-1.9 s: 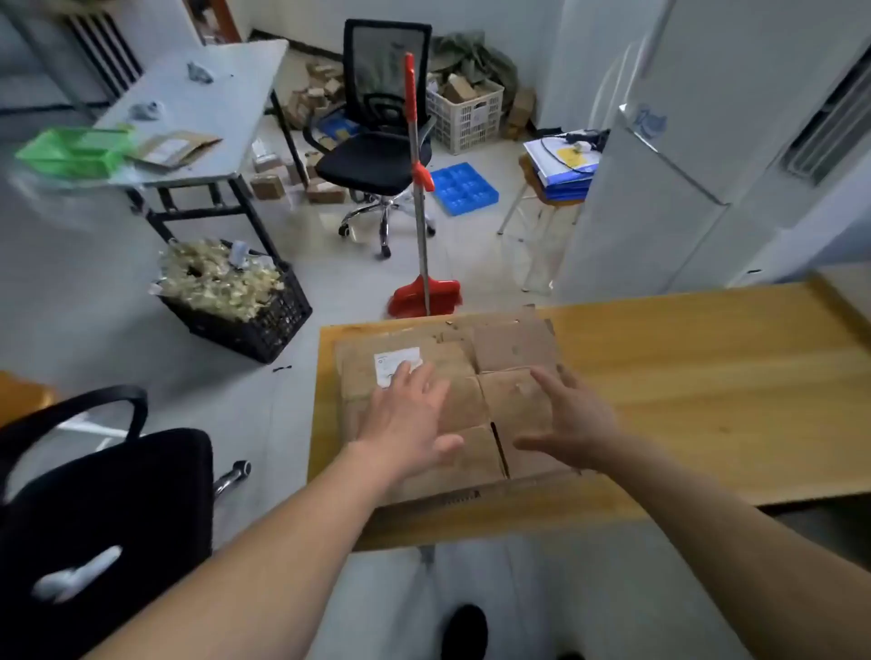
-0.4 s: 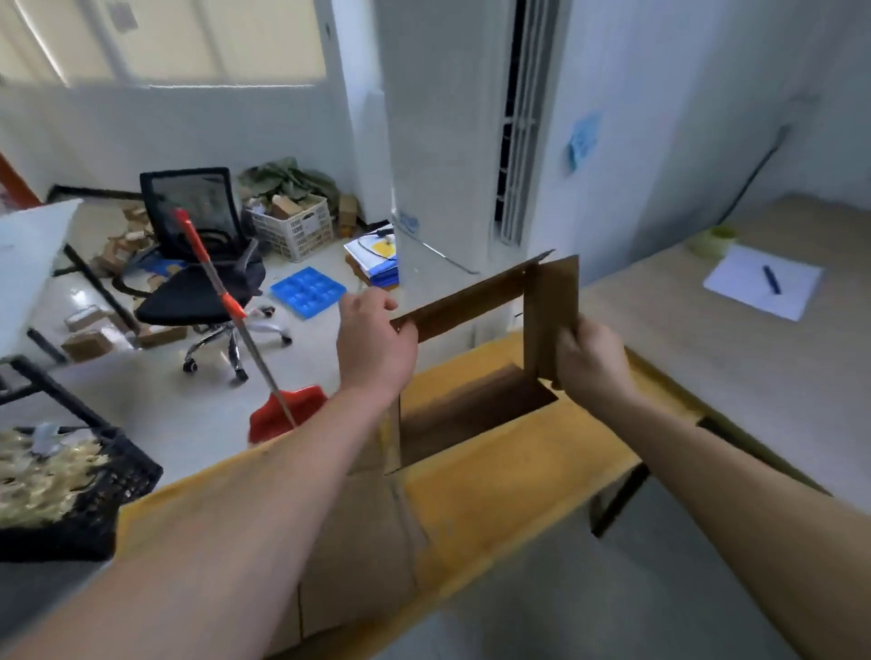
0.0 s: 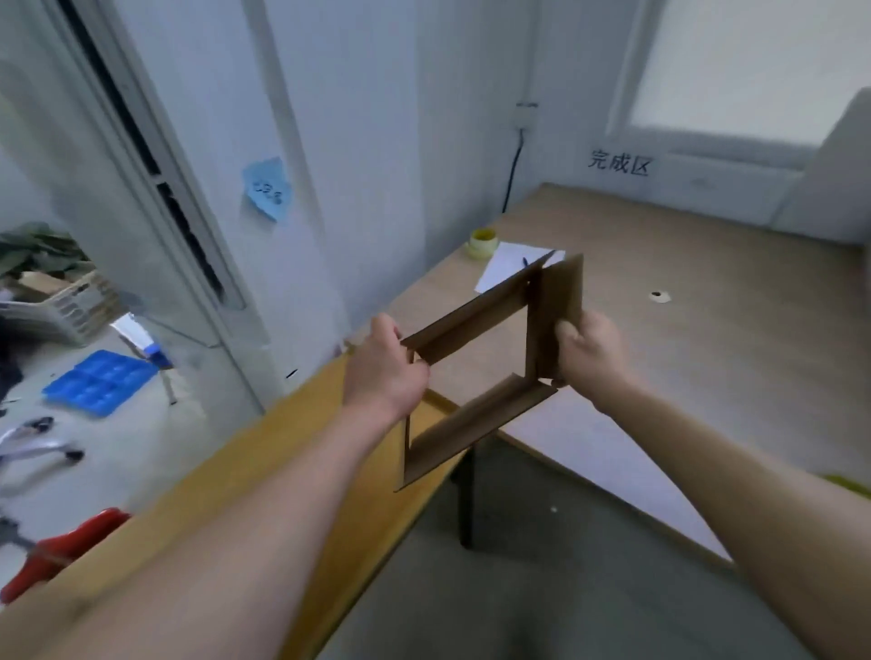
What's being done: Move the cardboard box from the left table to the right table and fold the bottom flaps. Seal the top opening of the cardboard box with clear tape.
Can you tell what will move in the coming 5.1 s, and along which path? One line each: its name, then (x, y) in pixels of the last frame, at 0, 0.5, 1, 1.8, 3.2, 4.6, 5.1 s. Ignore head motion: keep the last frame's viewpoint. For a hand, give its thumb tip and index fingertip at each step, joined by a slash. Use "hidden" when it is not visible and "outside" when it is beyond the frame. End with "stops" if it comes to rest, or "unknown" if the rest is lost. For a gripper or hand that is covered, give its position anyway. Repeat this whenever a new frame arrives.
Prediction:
brown cardboard box: (487, 367) (648, 357) (650, 343) (682, 404) (659, 398) (656, 371) (656, 371)
yellowish roll of clear tape: hidden (821, 511) (821, 511) (821, 511) (832, 505) (684, 389) (685, 385)
left hand: (421, 354)/(399, 337) (569, 304)/(568, 293) (630, 286)/(619, 284) (669, 404)/(657, 363) (675, 409)/(680, 389) (684, 360)/(691, 360) (669, 349)/(674, 346)
right hand: (564, 325)/(553, 336) (720, 352)/(708, 361) (673, 348)/(694, 337) (764, 404)/(753, 412) (845, 521)/(836, 512) (697, 378)/(690, 389) (700, 369)/(687, 383)

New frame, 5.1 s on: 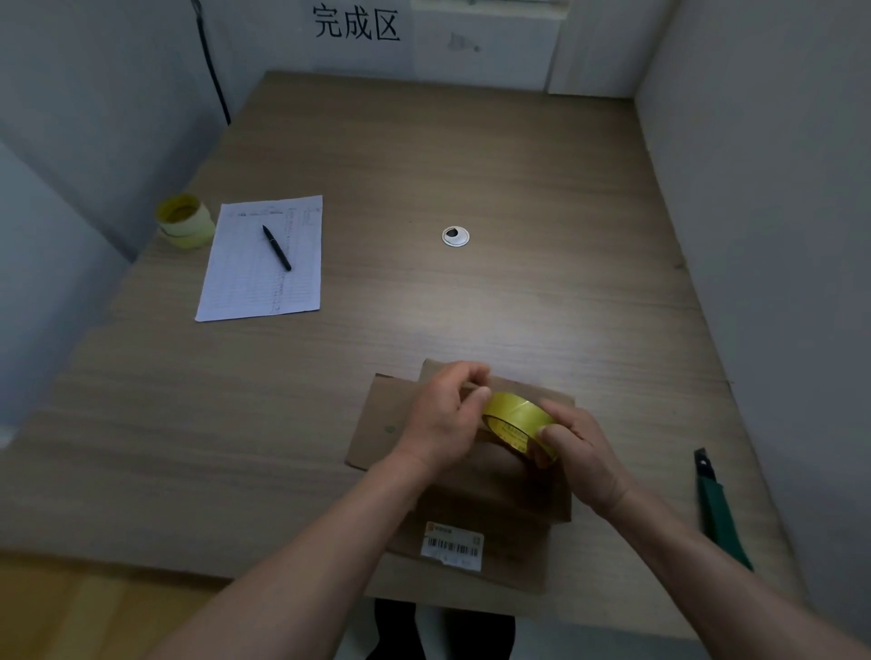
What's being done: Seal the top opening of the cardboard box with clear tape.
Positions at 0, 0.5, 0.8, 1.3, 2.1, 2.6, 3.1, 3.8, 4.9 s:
yellowish roll of clear tape: (519, 425) (518, 430) (522, 433) (510, 423) (503, 426) (503, 428) (495, 427) (504, 426) (473, 424)
left hand: (485, 387)/(491, 372) (502, 392)/(508, 397) (505, 390)/(501, 400) (409, 358)/(414, 368) (479, 394)/(486, 396) (474, 409)/(475, 416) (460, 410)/(458, 422) (464, 426)/(472, 417) (410, 423)/(410, 413)
right hand: (533, 428)/(520, 435) (531, 437)/(524, 448) (528, 435)/(522, 441) (519, 438)/(525, 418) (504, 433)/(518, 426) (533, 433)/(523, 416) (514, 418)/(516, 408) (518, 429)/(521, 413) (493, 441)/(509, 431)

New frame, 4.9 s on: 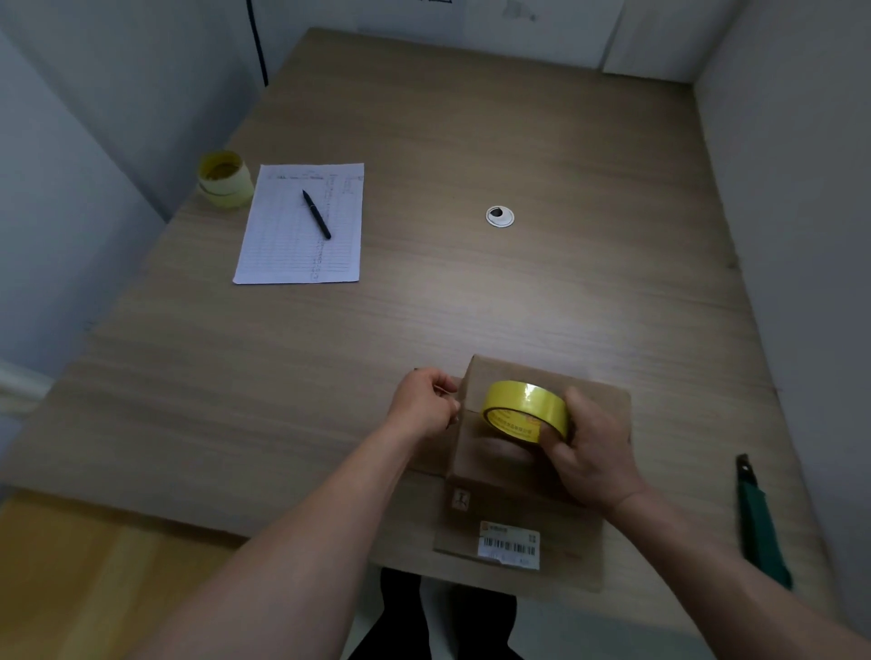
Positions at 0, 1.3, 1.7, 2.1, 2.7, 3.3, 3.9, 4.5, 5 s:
brown cardboard box: (528, 469) (548, 479) (555, 483) (548, 480) (540, 470) (540, 381) (556, 369) stops
yellowish roll of clear tape: (525, 411) (660, 456) (687, 497) (669, 500) (667, 522) (548, 510) (536, 472) (524, 487) (520, 481)
left hand: (451, 404)/(453, 394) (473, 403)/(474, 381) (477, 401)/(481, 380) (473, 403)/(475, 385) (522, 398)/(487, 400) (547, 401)/(561, 365) (542, 417)/(527, 443) (539, 455)/(541, 444) (533, 435)/(538, 442)
right hand: (542, 429)/(562, 421) (620, 427)/(652, 432) (653, 462)/(675, 476) (639, 474)/(650, 472) (618, 483)/(659, 400) (550, 445)/(613, 404) (561, 418)/(586, 376) (556, 418)/(575, 377) (668, 448)/(713, 415)

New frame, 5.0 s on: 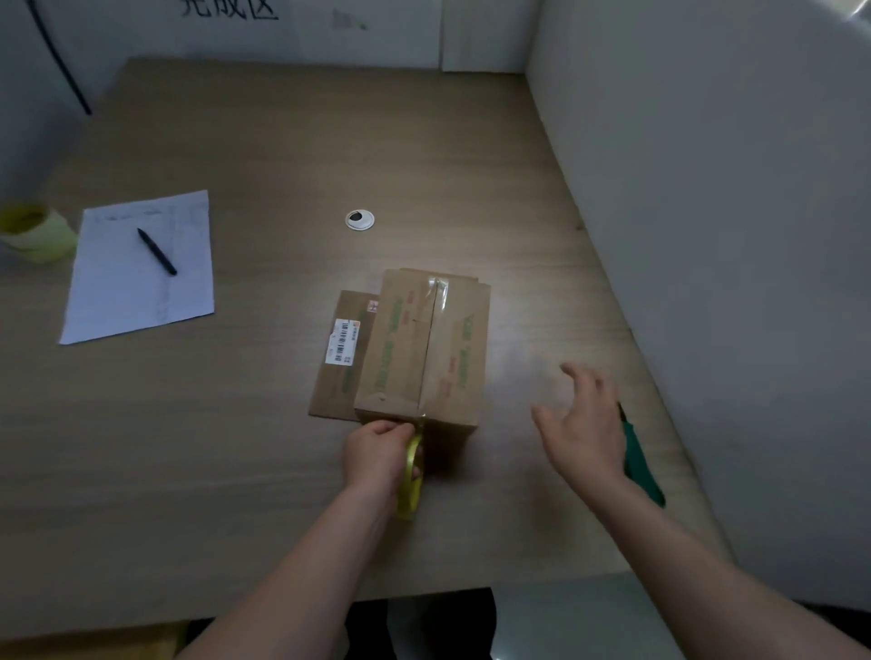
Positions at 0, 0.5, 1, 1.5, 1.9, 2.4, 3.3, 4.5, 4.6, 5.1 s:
brown cardboard box: (419, 357) (419, 357) (419, 357) (419, 357) (419, 357) (414, 348) (417, 335) (415, 344) stops
yellowish roll of clear tape: (410, 476) (410, 474) (414, 476) (412, 473) (411, 471) (412, 471) (403, 444) (435, 362) (429, 362) (425, 374)
green utility knife: (640, 463) (564, 418) (452, 449) (471, 450) (548, 441) (538, 417) stops
left hand: (411, 426)/(416, 432) (401, 432)/(411, 434) (405, 424)/(407, 428) (403, 412)/(407, 425) (401, 415)/(409, 429) (401, 413)/(411, 423) (390, 395)/(392, 398) (413, 341)/(409, 314) (414, 339)/(414, 311) (406, 331)/(394, 334)
right hand: (534, 405)/(567, 364) (567, 440)/(558, 414) (461, 451)/(453, 426) (485, 454)/(489, 448) (555, 454)/(566, 421) (413, 416)/(419, 382) (422, 367)/(418, 349) (432, 335)/(439, 342) (416, 335)/(426, 342) (411, 328)/(415, 332)

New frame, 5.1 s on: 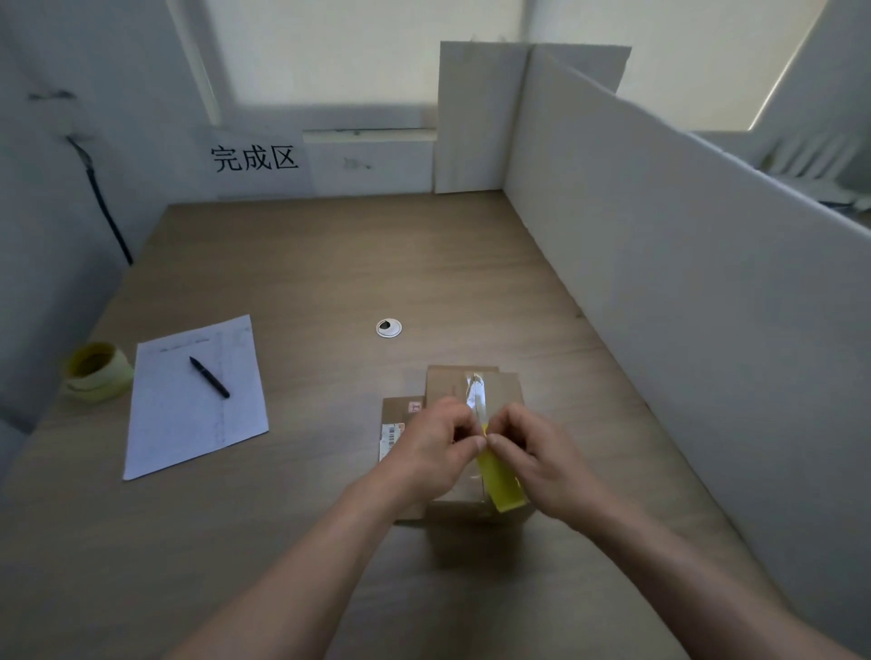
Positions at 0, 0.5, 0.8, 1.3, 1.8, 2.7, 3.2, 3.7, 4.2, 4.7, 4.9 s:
brown cardboard box: (465, 444) (465, 444) (465, 444) (465, 444) (465, 444) (465, 444) (465, 444) (470, 433) (470, 433) (484, 427) (483, 428)
yellowish roll of clear tape: (501, 476) (509, 457) (513, 451) (503, 431) (565, 489) (542, 501) (540, 498) (539, 495) (542, 494) (534, 511) (544, 509)
left hand: (481, 439)/(477, 444) (493, 421)/(497, 420) (495, 418)/(499, 403) (469, 406)/(474, 418) (423, 464)/(431, 477) (416, 492)/(422, 502) (415, 494)/(413, 501) (446, 454)/(419, 433) (481, 499)/(468, 447) (478, 498)/(496, 447) (498, 501)/(512, 450)
right hand: (485, 436)/(491, 440) (498, 417)/(503, 427) (496, 415)/(503, 424) (492, 447)/(494, 401) (549, 495)/(549, 466) (518, 512)/(523, 467) (519, 511)/(524, 468) (515, 508)/(523, 465) (516, 493)/(521, 470) (523, 501)/(516, 474) (531, 515)/(518, 465)

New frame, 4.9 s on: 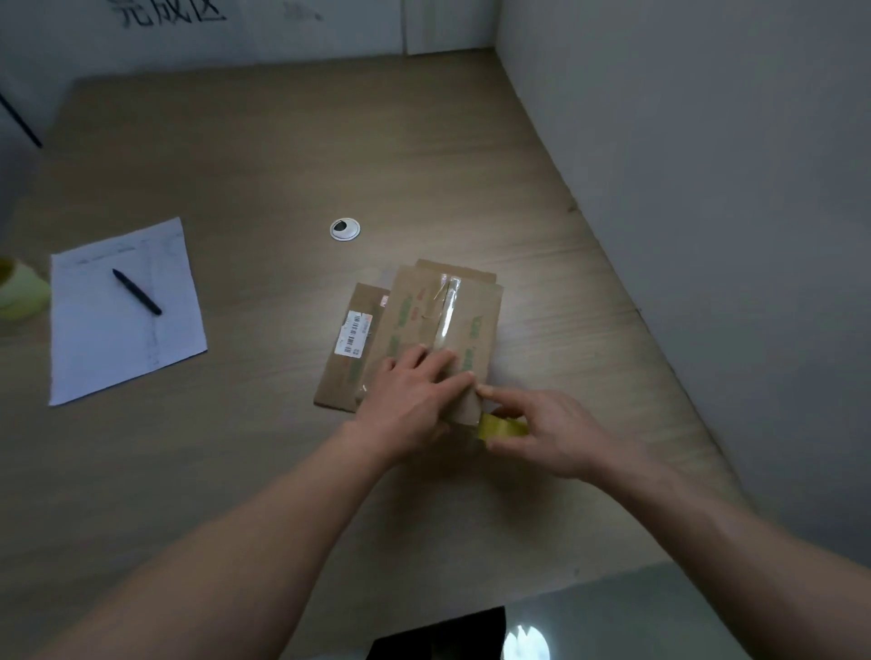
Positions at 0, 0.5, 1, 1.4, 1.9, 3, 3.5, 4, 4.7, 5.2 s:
brown cardboard box: (425, 347) (409, 394) (406, 384) (456, 422) (456, 422) (456, 422) (456, 422) (456, 422) (451, 451) (380, 451)
yellowish roll of clear tape: (502, 430) (511, 416) (511, 391) (512, 375) (526, 373) (515, 351) (514, 353) (502, 358) (480, 350) (361, 328)
green utility knife: (639, 468) (639, 468) (639, 468) (619, 460) (594, 449) (561, 420) (581, 426) (614, 455) stops
left hand: (454, 422)/(471, 367) (482, 431)/(477, 400) (507, 417)/(513, 383) (512, 412)/(510, 397) (505, 407)/(508, 387) (499, 391)/(503, 374) (495, 390)/(500, 374) (494, 383)/(487, 378) (486, 363)/(472, 365) (354, 369)/(353, 353)
right hand: (487, 438)/(478, 384) (516, 429)/(499, 411) (504, 405)/(519, 397) (505, 394)/(511, 370) (611, 485)/(614, 443) (571, 435)/(554, 416) (589, 447)/(589, 417) (520, 400)/(533, 365) (487, 415)/(497, 374) (443, 374)/(451, 358)

